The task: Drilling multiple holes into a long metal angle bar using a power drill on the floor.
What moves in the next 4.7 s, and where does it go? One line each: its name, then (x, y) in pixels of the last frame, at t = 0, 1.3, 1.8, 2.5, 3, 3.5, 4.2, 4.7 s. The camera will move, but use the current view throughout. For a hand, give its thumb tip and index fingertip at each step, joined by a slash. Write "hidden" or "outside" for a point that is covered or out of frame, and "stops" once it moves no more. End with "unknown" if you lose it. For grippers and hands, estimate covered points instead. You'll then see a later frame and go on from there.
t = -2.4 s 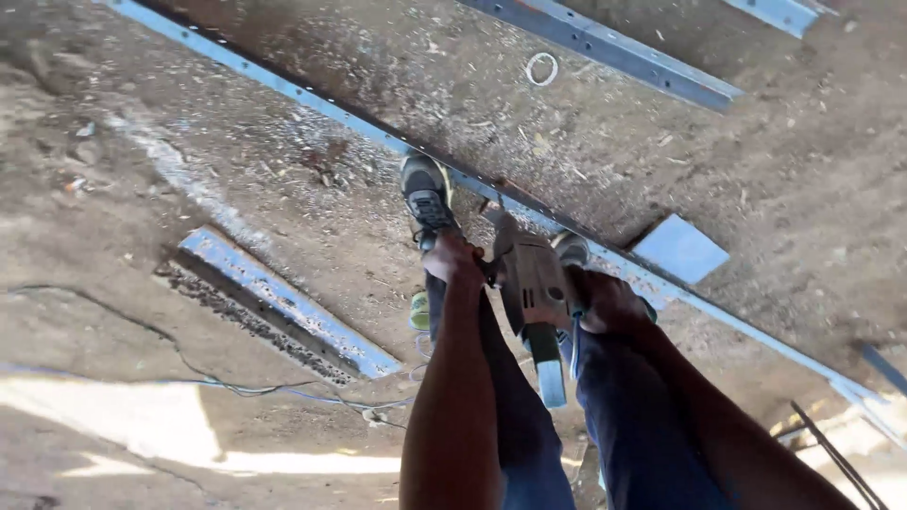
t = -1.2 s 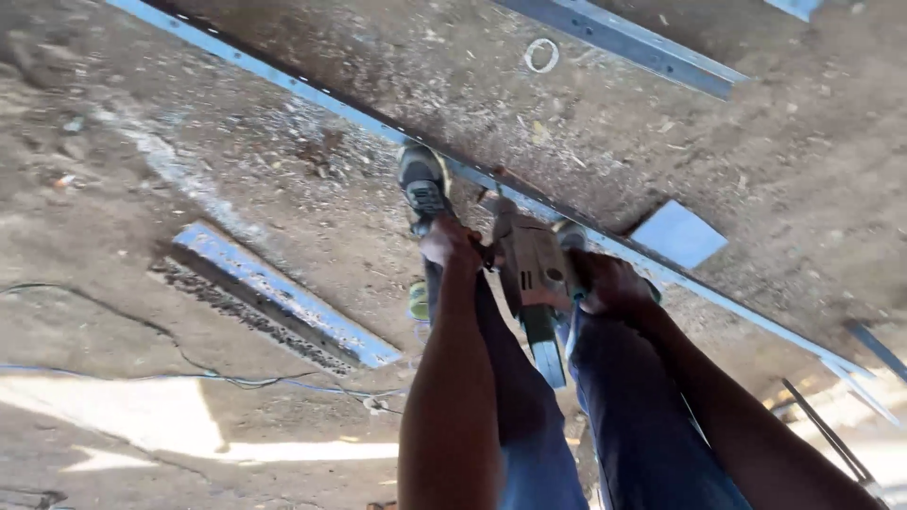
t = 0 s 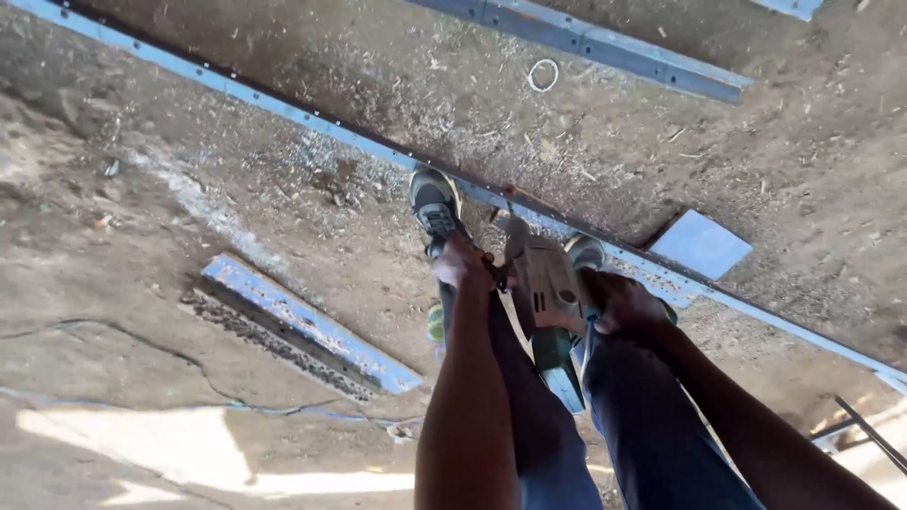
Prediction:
grey and green power drill: (546, 288) (537, 286) (537, 286) (540, 275) (528, 276) (541, 279) (550, 273) (581, 341)
left hand: (457, 239)/(464, 245) (466, 282)/(459, 263) (460, 244)/(460, 245) (449, 238)/(455, 244) (472, 258)/(464, 266) (480, 253)/(462, 258) (467, 252)/(461, 254) (466, 295)/(481, 307)
right hand: (589, 334)/(581, 284) (585, 331)/(573, 278) (586, 332)/(576, 285) (584, 330)/(582, 280) (574, 329)/(577, 279) (580, 323)/(581, 271) (601, 310)/(590, 260) (630, 351)/(616, 292)

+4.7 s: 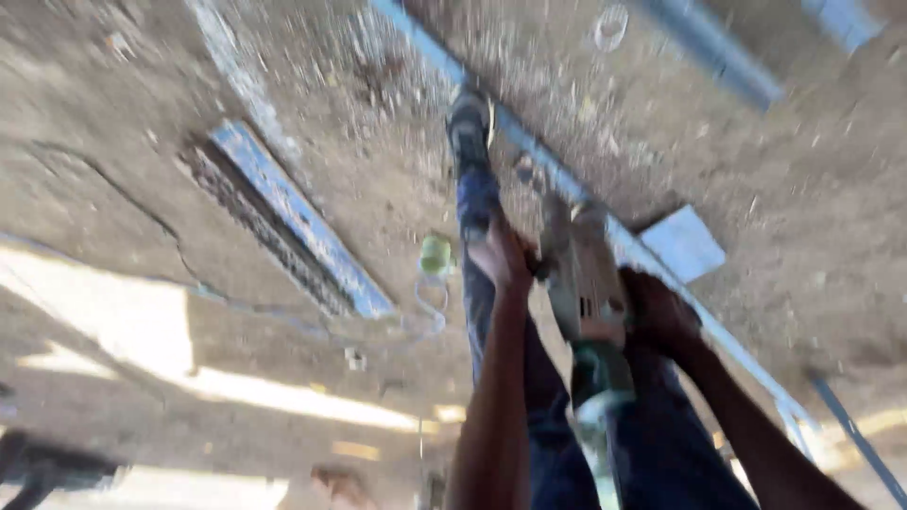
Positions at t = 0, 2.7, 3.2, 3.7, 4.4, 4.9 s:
grey and green power drill: (585, 290) (551, 323) (590, 340) (626, 367) (633, 364) (641, 371)
long blue metal angle bar with holes: (522, 137) hidden (562, 229) (591, 212) (564, 210) (623, 251)
left hand: (504, 215)/(514, 229) (561, 331)/(561, 349) (594, 350)/(595, 365) (618, 363)/(616, 377) (630, 364)/(630, 377) (630, 367)/(632, 374)

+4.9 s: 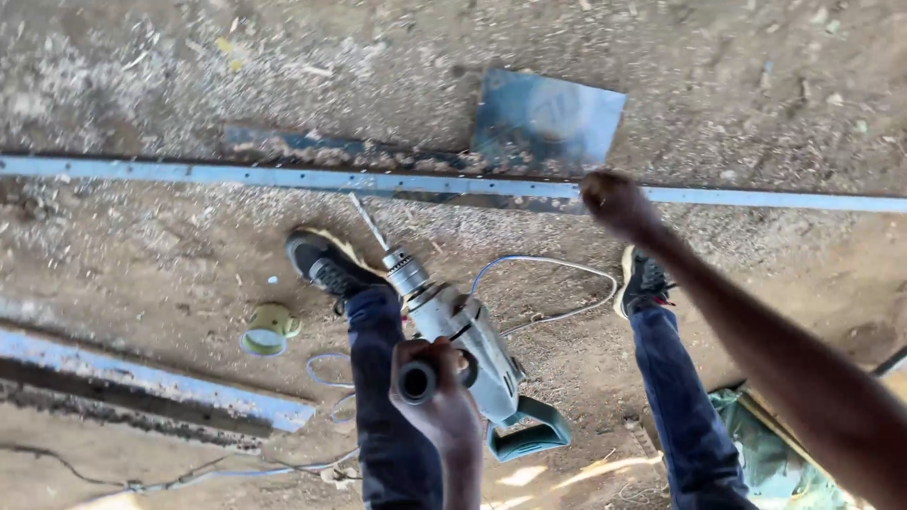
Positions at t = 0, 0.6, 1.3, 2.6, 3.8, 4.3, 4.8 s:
grey and green power drill: (468, 344) (524, 363) (692, 313) (678, 274) (672, 281) (663, 285) (639, 275)
long blue metal angle bar with holes: (411, 183) (558, 185) stops
left hand: (446, 348)/(444, 360) (460, 335)/(462, 356) (634, 265)/(626, 276) (576, 236)/(580, 249) (575, 252)/(573, 258) (567, 255)/(565, 260) (478, 246)/(477, 252)
right hand: (583, 194)/(578, 197) (541, 361)/(525, 321) (723, 338)/(709, 310) (733, 299)/(717, 271) (748, 288)/(716, 254) (741, 303)/(711, 261) (583, 304)/(579, 301)

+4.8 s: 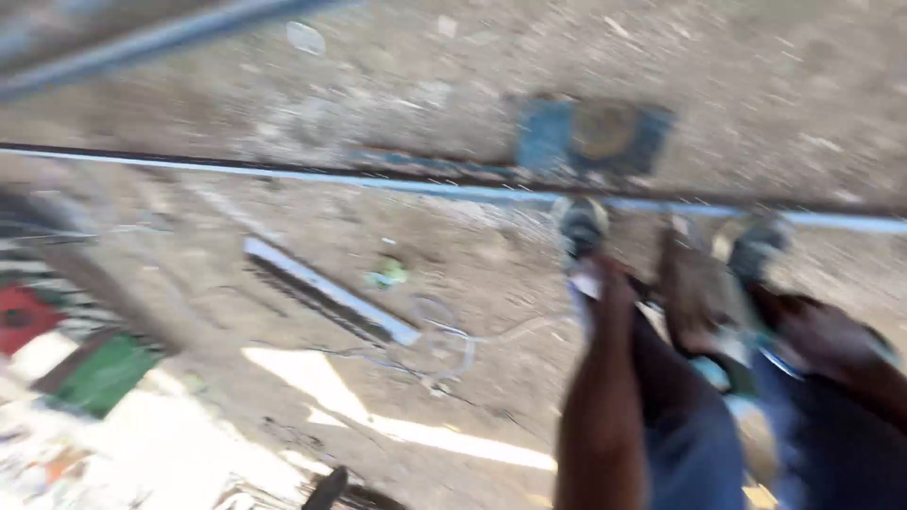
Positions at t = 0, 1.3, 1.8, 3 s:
left hand: (532, 239)/(531, 244) (604, 252)/(612, 259) (609, 255)/(618, 262) (596, 258)/(609, 263)
right hand: (624, 310)/(625, 306) (781, 342)/(770, 299) (774, 332)/(764, 285) (786, 333)/(768, 287)

